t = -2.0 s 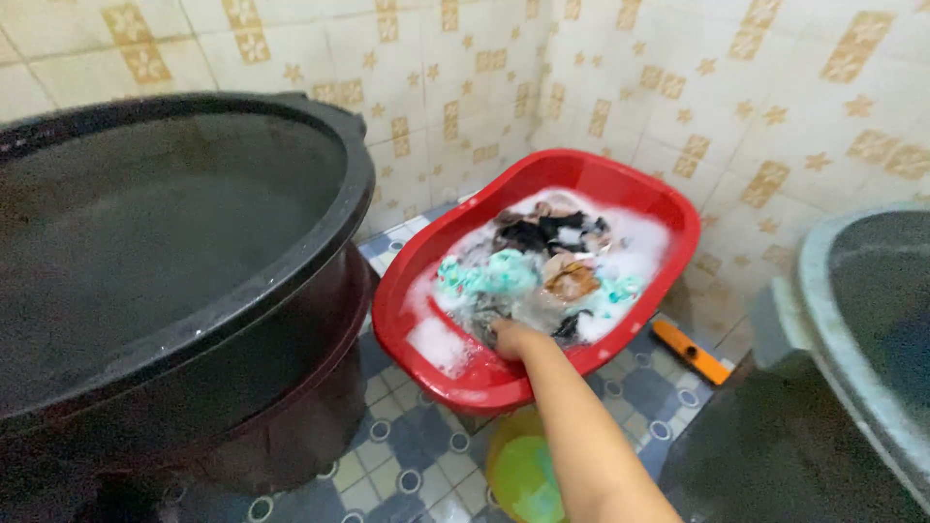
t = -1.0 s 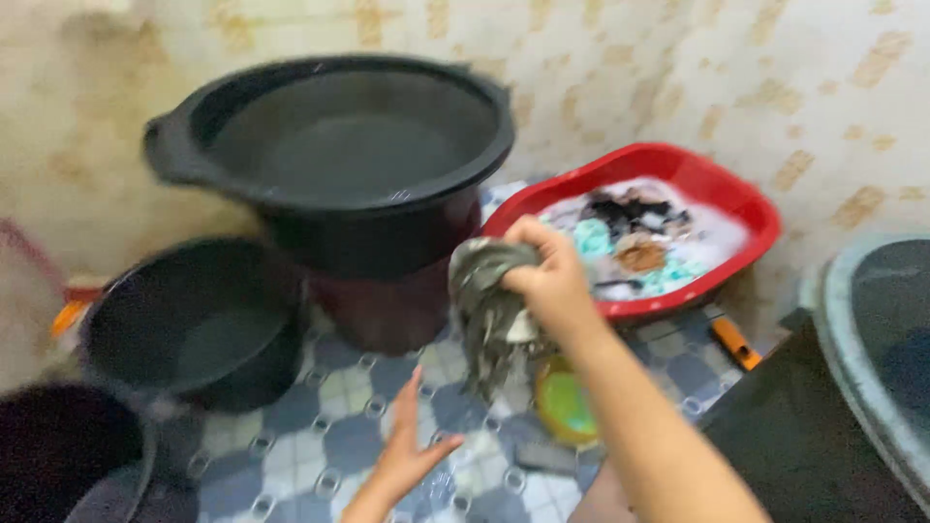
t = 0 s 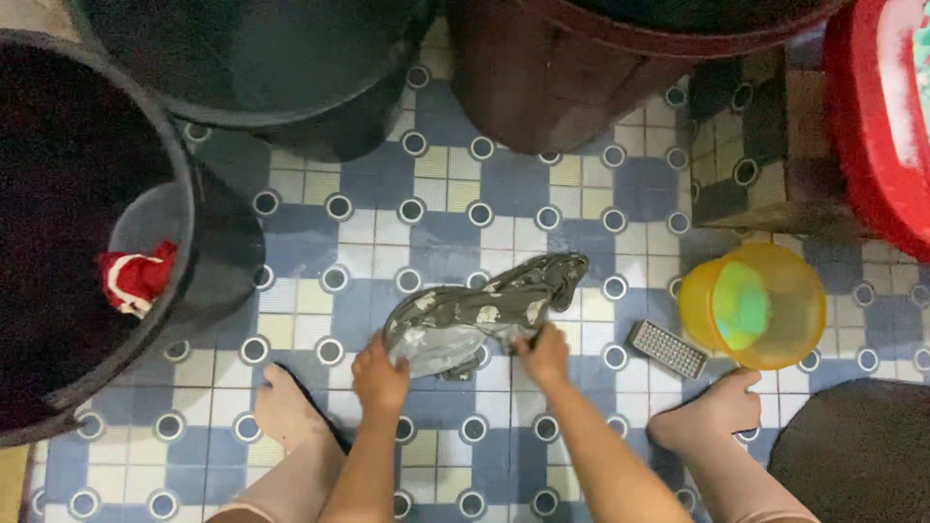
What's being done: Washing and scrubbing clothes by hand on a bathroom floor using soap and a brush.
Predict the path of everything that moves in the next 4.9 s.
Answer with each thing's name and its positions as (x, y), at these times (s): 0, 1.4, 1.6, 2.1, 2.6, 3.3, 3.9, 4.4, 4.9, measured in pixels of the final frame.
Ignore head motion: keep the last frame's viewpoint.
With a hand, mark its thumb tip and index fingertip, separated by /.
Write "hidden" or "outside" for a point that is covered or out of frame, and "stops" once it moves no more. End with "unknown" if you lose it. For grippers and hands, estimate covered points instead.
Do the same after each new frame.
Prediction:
dark green patterned garment: (480, 309) (477, 311) (506, 276) (548, 279) (564, 286) (514, 289) (538, 287) (547, 287) (523, 299)
yellow plastic water scoop: (753, 307) (753, 307) (753, 307) (753, 307) (753, 307) (753, 307) (742, 300) (715, 259) (736, 206)
small turquoise soap piece: hidden hidden hidden hidden hidden hidden (713, 294) (663, 281) hidden
left hand: (404, 360)/(375, 334) (482, 325)/(505, 303) (465, 286)/(521, 250) (477, 328)/(482, 311) (507, 395)/(522, 380) (414, 368)/(410, 360) (504, 370)/(519, 376) (471, 346)/(476, 345) (414, 380)/(420, 386)
right hand: (518, 336)/(543, 324) (515, 332)/(529, 307) (589, 327)/(602, 307) (544, 335)/(543, 327) (494, 344)/(471, 355) (703, 308)/(701, 307) (706, 289)/(711, 272) (641, 278)/(639, 259) (571, 301)/(564, 289)

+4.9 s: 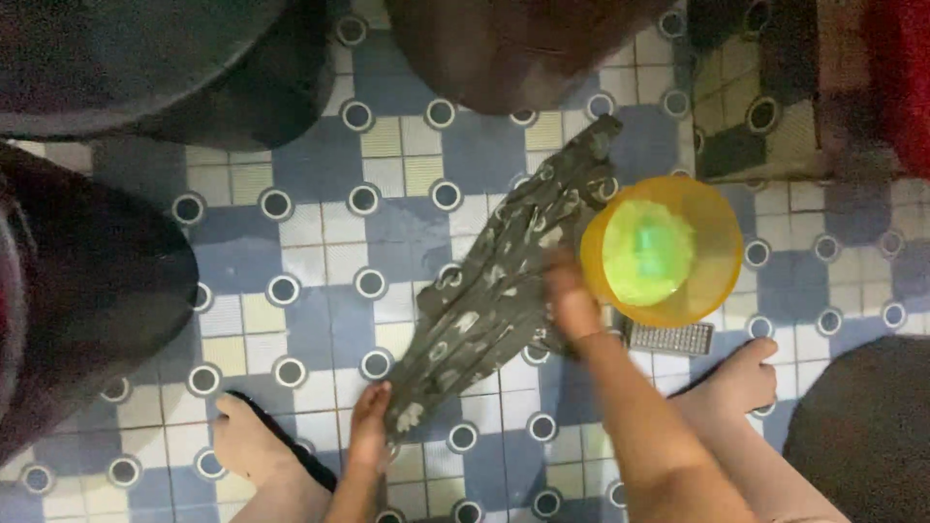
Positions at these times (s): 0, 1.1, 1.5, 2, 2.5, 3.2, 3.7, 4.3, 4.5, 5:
dark green patterned garment: (494, 291) (528, 291) (516, 300) (526, 313) (508, 312) (492, 326) (480, 340) (475, 341) (458, 333) (488, 291)
left hand: (387, 388)/(396, 391) (405, 389)/(409, 389) (378, 370)/(389, 360) (433, 402)/(437, 400) (390, 364)/(431, 350) (404, 393)/(406, 383) (388, 404)/(396, 404) (327, 369)/(351, 350) (295, 335)/(347, 299) (364, 402)/(376, 381)
right hand: (546, 290)/(536, 278) (497, 326)/(482, 310) (460, 357)/(444, 342) (451, 342)/(424, 329) (587, 259)/(595, 236) (496, 277)/(476, 249) (493, 250)/(477, 232) (551, 288)/(546, 266) (525, 279)/(525, 275) (696, 314)/(695, 307)

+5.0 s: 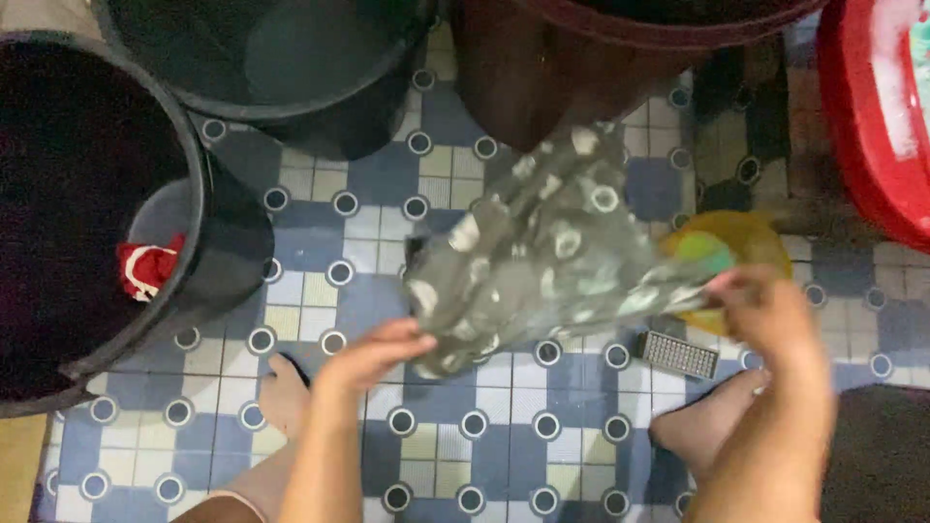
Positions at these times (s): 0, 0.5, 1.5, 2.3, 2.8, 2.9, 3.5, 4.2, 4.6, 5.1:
dark green patterned garment: (538, 261) (516, 293) (502, 314) (508, 320) (499, 309) (481, 325) (494, 330) (477, 314) (518, 288) (500, 293)
left hand: (418, 348)/(426, 337) (443, 388)/(434, 391) (437, 390)/(426, 386) (488, 398)/(463, 338) (513, 372)/(497, 303) (516, 370)/(495, 315) (470, 380)/(462, 350) (505, 357)/(506, 345) (512, 338)/(483, 297) (498, 346)/(496, 318)
right hand: (714, 294)/(713, 289) (533, 301)/(517, 280) (566, 338)/(547, 324) (652, 281)/(647, 271) (542, 318)/(573, 301) (510, 322)/(530, 299) (622, 250)/(624, 248) (504, 327)/(504, 314) (560, 274)/(564, 268) (495, 316)/(505, 308)

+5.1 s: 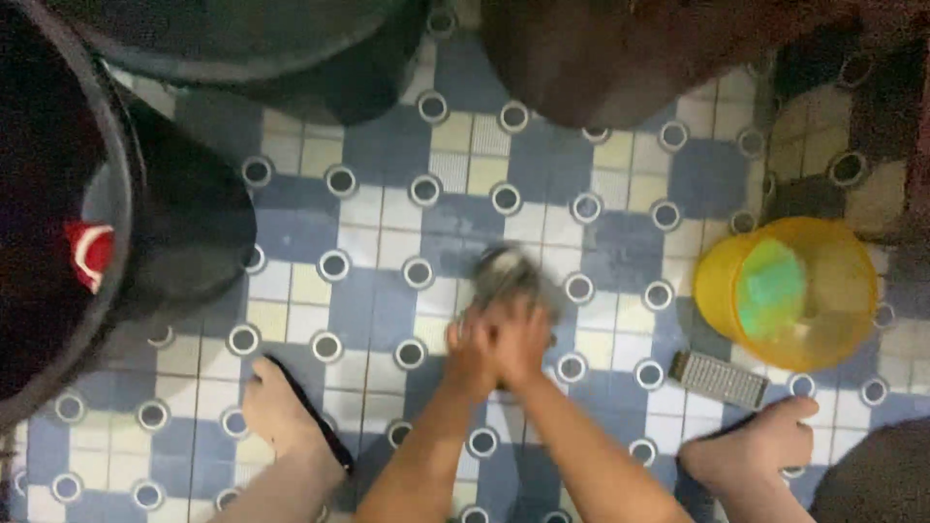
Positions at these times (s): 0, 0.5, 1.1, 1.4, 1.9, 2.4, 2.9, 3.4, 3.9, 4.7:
dark green patterned garment: (506, 288) (547, 275) (507, 307) (554, 303) (509, 321) (544, 323) (523, 303) (517, 303) (534, 341) outside
left hand: (500, 345)/(500, 314) (484, 329)/(469, 281) (511, 334)/(508, 299) (485, 344)/(488, 292) (499, 375)/(487, 335) (444, 366)/(455, 332) (426, 362)/(444, 334) (449, 334)/(439, 307) (500, 363)/(501, 351) outside
right hand: (499, 313)/(510, 304) (612, 244)/(621, 229) (508, 318)/(527, 287) (657, 247)/(628, 251) (514, 307)/(533, 293) (647, 276)/(626, 277) (526, 342)/(517, 328) (538, 338)/(533, 327) (525, 499)/(519, 471) outside

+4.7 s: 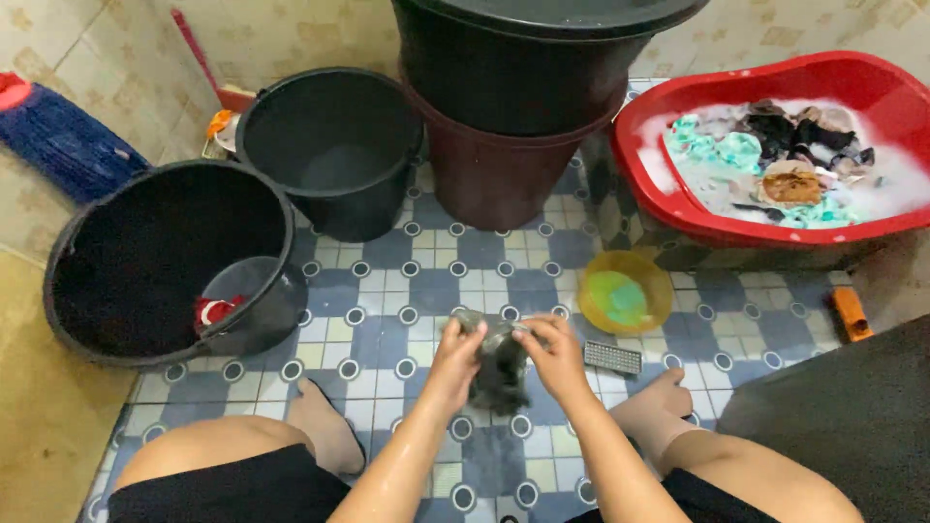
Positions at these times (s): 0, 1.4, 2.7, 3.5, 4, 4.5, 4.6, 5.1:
dark green patterned garment: (497, 363) (456, 282) (464, 310) (456, 283) (457, 273) (458, 279) (457, 281) (457, 261)
gray scrub brush with yellow bristles: (612, 357) (612, 357) (509, 333) (484, 297) (487, 331) (537, 289) (486, 322) (489, 340)
left hand: (479, 329)/(479, 320) (474, 346)/(465, 336) (469, 405)/(468, 395) (470, 350)/(468, 345) (467, 350)/(464, 340) (461, 352)/(461, 346) (460, 354)/(460, 346) (466, 336)/(474, 322)
right hand: (520, 336)/(521, 326) (545, 324)/(533, 298) (490, 338)/(489, 318) (489, 281)/(499, 260) (489, 313)/(498, 302) (520, 292)/(517, 271) (501, 311)/(501, 294) (486, 336)/(503, 312)

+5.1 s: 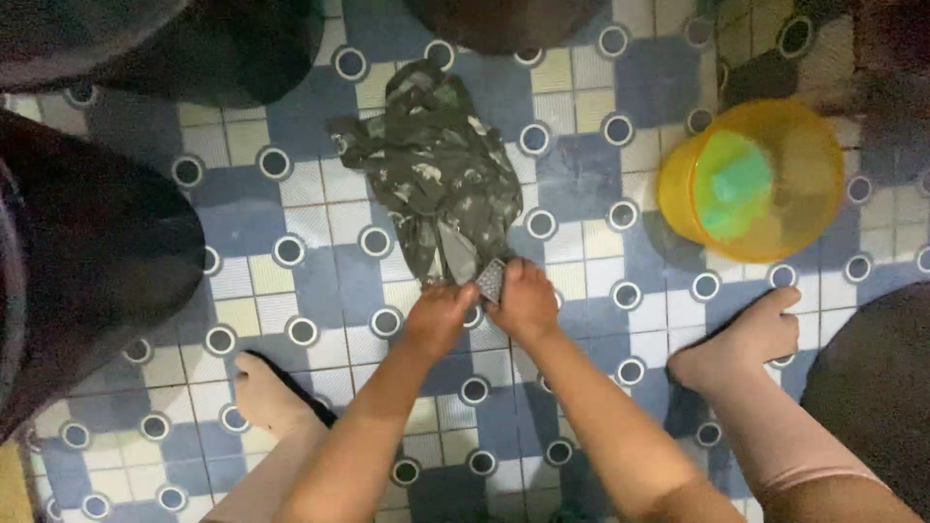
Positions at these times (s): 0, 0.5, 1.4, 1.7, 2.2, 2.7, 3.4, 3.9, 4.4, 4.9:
dark green patterned garment: (436, 177) (444, 296) (438, 280) (433, 276) (408, 287) (511, 280) (468, 282) (470, 274) (466, 284) (230, 189)
gray scrub brush with yellow bristles: (496, 280) (569, 292) (537, 200) (536, 210) (544, 266) outside (549, 264) (556, 263) (614, 281) (599, 293)
left hand: (460, 313)/(471, 290) (439, 277)/(433, 247) (475, 341)/(434, 270) (470, 331)/(433, 272) (490, 272)/(495, 239) (335, 372)/(358, 354) (391, 340)/(369, 321) (381, 340)/(386, 336) (317, 311)/(334, 315) outside
right hand: (490, 302)/(516, 264) (583, 267)/(562, 269) (499, 229)/(498, 202) (515, 238)/(519, 208) (531, 281)/(532, 234) outside (552, 293)/(562, 255) (540, 254)/(553, 226) (613, 268)/(602, 256) unknown

